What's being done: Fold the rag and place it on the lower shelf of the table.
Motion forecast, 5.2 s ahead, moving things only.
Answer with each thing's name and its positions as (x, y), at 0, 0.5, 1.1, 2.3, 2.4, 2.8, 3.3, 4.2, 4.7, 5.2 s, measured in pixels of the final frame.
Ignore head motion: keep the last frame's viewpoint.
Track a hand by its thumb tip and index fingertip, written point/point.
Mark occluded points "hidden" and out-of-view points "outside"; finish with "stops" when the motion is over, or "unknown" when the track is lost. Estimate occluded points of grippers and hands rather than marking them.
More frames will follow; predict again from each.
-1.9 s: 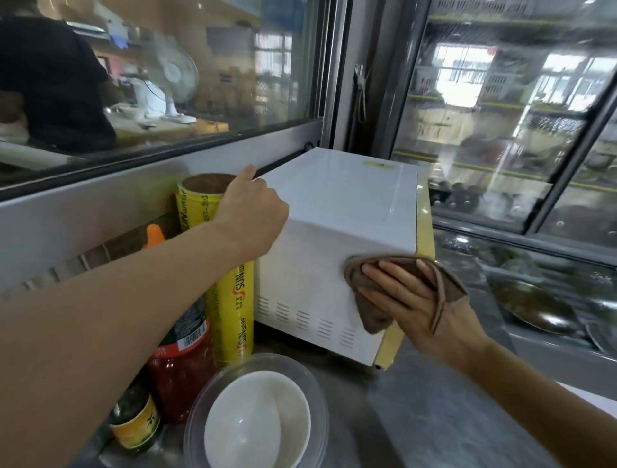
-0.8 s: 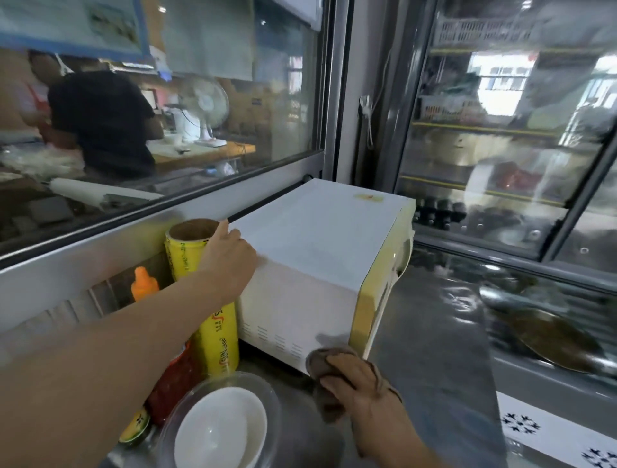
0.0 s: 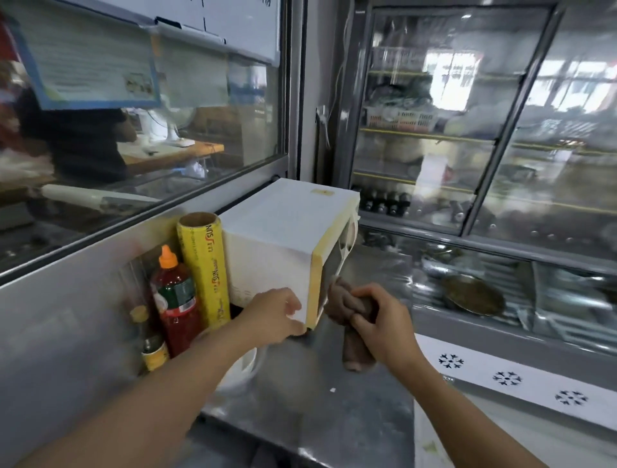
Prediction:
brown rag: (349, 318) outside outside outside outside outside (592, 299) (465, 315) (425, 333) (382, 359)
left hand: (306, 327)/(301, 308) (453, 452)/(445, 451) outside outside outside (613, 290)/(615, 300) (593, 307)/(560, 286) (457, 316)/(450, 321) (425, 342)/(416, 347) (380, 371)/(373, 371)
right hand: (353, 317)/(348, 296) outside/(476, 441) outside outside outside outside (613, 302)/(589, 285) (462, 300)/(457, 297) (426, 321)/(424, 316) (388, 347)/(380, 346)

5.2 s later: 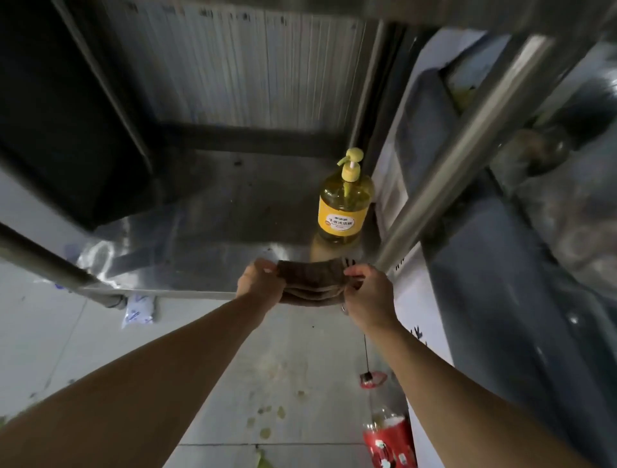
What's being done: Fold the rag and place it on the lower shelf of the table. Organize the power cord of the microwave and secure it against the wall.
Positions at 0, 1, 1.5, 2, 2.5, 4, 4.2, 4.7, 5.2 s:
brown rag: (312, 282) (312, 273) (322, 262) (322, 262) (322, 262) hidden hidden hidden hidden
left hand: (278, 280)/(278, 267) (286, 285)/(279, 273) (272, 299)/(256, 251) unknown
right hand: (350, 288)/(344, 270) (328, 302)/(337, 275) (382, 319)/(398, 264) unknown

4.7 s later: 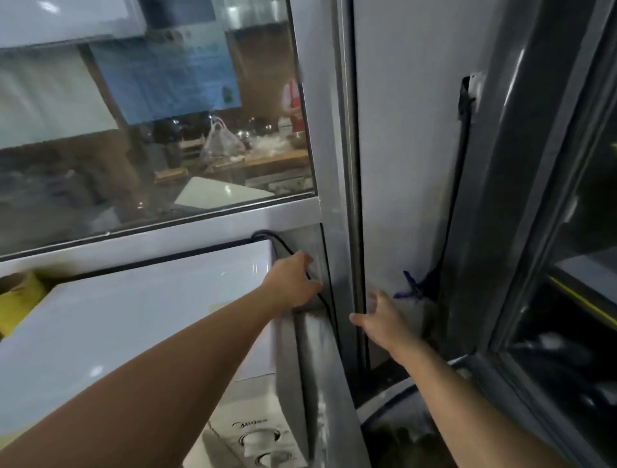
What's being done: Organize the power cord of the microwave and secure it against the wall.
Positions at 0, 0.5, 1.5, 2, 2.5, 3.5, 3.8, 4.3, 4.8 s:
black power cord: (323, 301) (303, 266) (352, 295) (376, 268) (374, 246) (392, 234) (368, 244) (335, 373) (378, 377)
left hand: (320, 280)/(308, 259) (328, 293)/(326, 276) (340, 279)/(338, 279) (346, 242)/(348, 246) (341, 236)/(346, 238) (337, 220)/(330, 225) (308, 241)/(301, 264) (232, 385)/(211, 424) (285, 402)/(312, 404)
right hand: (347, 314)/(366, 291) (359, 317)/(370, 298) (377, 318)/(387, 297) (371, 299)/(378, 283) (370, 251)/(369, 263) (388, 241)/(381, 249) (372, 239)/(374, 255) (391, 337)/(374, 350) (436, 304)/(439, 266)

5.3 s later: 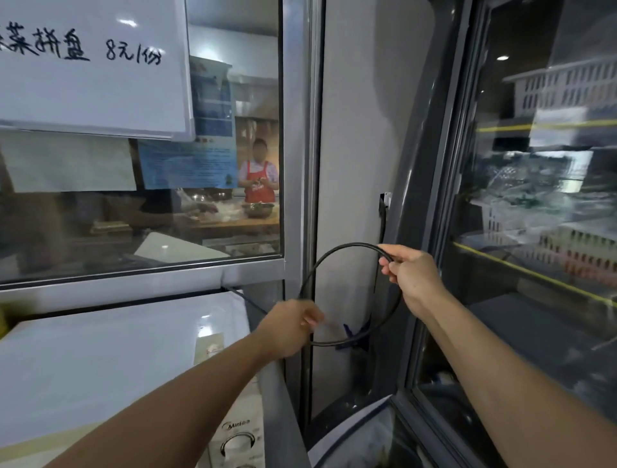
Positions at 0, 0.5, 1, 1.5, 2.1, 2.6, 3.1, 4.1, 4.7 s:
black power cord: (371, 249) (385, 232) (365, 252) (360, 274) (334, 296) (287, 306) (281, 304) (285, 288) (275, 285)
left hand: (303, 320)/(321, 317) (333, 270)/(335, 250) (301, 264)/(302, 269) (292, 317)/(294, 297) (287, 288)/(279, 285) (267, 294)/(261, 287) (252, 290)/(255, 293) (266, 276)/(261, 276) (254, 270)/(252, 271)
right hand: (393, 268)/(377, 248) (402, 244)/(388, 226) (385, 260)/(375, 251) (376, 271)/(371, 266) (353, 295)/(354, 297) (270, 325)/(287, 294) (282, 314)/(287, 318) (285, 303)/(293, 303) (270, 303)/(270, 278)

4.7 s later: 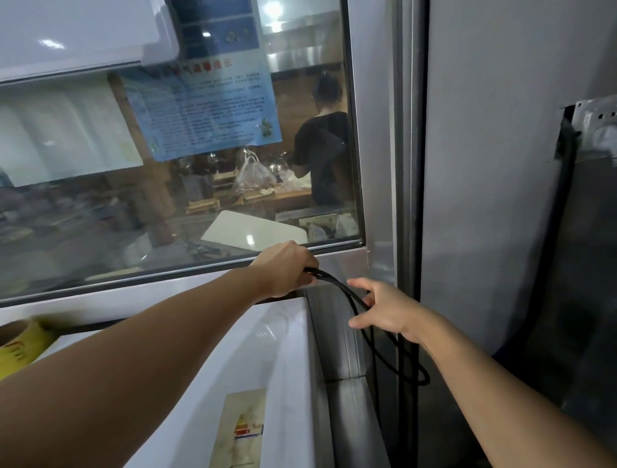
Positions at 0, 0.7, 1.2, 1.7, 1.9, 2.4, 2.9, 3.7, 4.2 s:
black power cord: (351, 294) (345, 290) (345, 292) (327, 278) (323, 288) (320, 301) (322, 298) (323, 300) (324, 295)
left hand: (316, 272)/(313, 271) (314, 269)/(309, 270) (306, 270)/(306, 268) (293, 266)/(298, 264) (295, 276)/(298, 273) (281, 274)/(283, 275) (269, 277)/(274, 276) (255, 282)/(267, 277) (243, 276)/(250, 277)
right hand: (345, 325)/(344, 279) (346, 297)/(349, 311) (343, 299)/(347, 301) (330, 291)/(333, 291) (323, 307)/(325, 312) (329, 331)/(324, 332) (325, 316)/(331, 312) (333, 320)/(334, 308) (335, 303)/(337, 305)

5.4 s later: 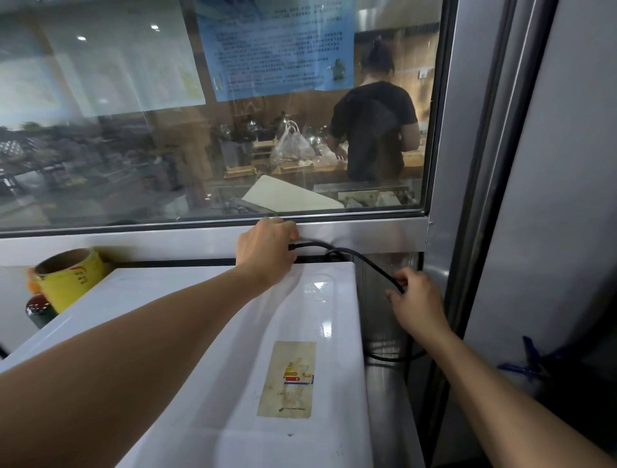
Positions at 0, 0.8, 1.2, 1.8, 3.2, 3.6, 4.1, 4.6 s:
black power cord: (380, 270) (375, 265) (363, 273) (371, 281) (360, 288) (368, 284) (366, 283) (371, 280)
left hand: (289, 244)/(295, 232) (306, 245)/(312, 226) (302, 241)/(316, 234) (306, 244)/(316, 233) (313, 251)/(326, 250) (301, 237)/(316, 238) (293, 248)/(307, 247) (287, 243)/(303, 238)
right hand: (387, 289)/(393, 275) (379, 291)/(374, 295) (366, 310)/(364, 315) (376, 309)/(374, 303) (376, 315)/(357, 296) (380, 310)/(366, 290) (374, 314)/(365, 289) (373, 307)/(374, 281)

